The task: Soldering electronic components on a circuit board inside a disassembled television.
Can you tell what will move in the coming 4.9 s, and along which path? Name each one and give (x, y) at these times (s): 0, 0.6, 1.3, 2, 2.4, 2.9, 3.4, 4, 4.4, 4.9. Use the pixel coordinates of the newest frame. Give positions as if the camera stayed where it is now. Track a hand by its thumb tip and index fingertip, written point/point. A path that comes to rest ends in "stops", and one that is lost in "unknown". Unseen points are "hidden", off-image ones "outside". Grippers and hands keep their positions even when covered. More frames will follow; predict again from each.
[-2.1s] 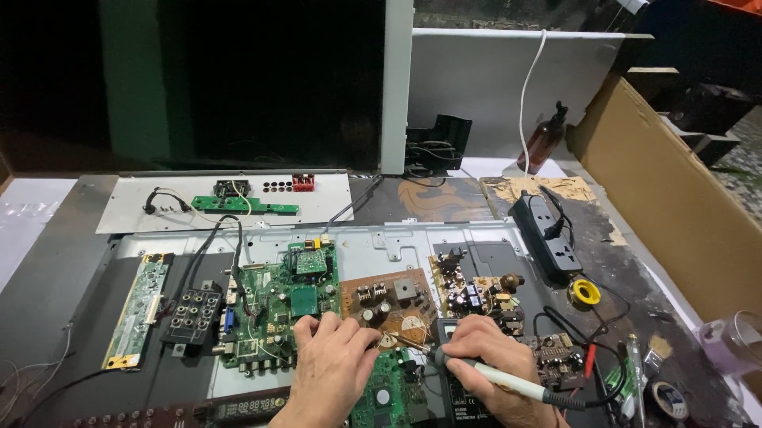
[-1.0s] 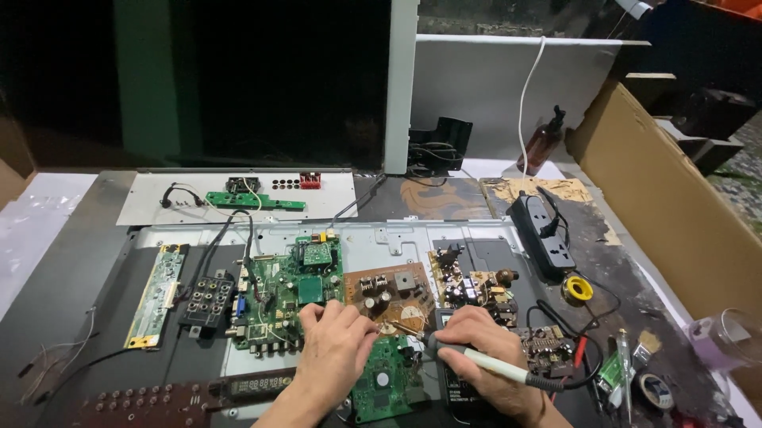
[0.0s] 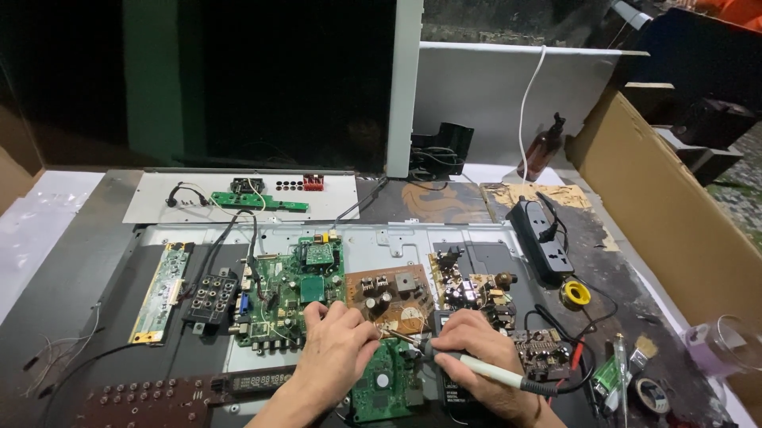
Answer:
white-handled soldering iron: (469, 361) (467, 365) (460, 375) (443, 393) (453, 383) (461, 369) (460, 367) (470, 357) (478, 340) (483, 340)
left hand: (382, 346)/(375, 341) (373, 335)/(369, 319) (363, 328)/(374, 299) stops
right hand: (437, 353)/(433, 348) (436, 356)/(432, 350) (429, 367)/(426, 356) (414, 385)/(416, 369) (420, 375)/(420, 359) (434, 362)/(428, 349) (434, 360)/(427, 343) (443, 350)/(435, 337) (452, 330)/(445, 320) (457, 326)/(451, 322)

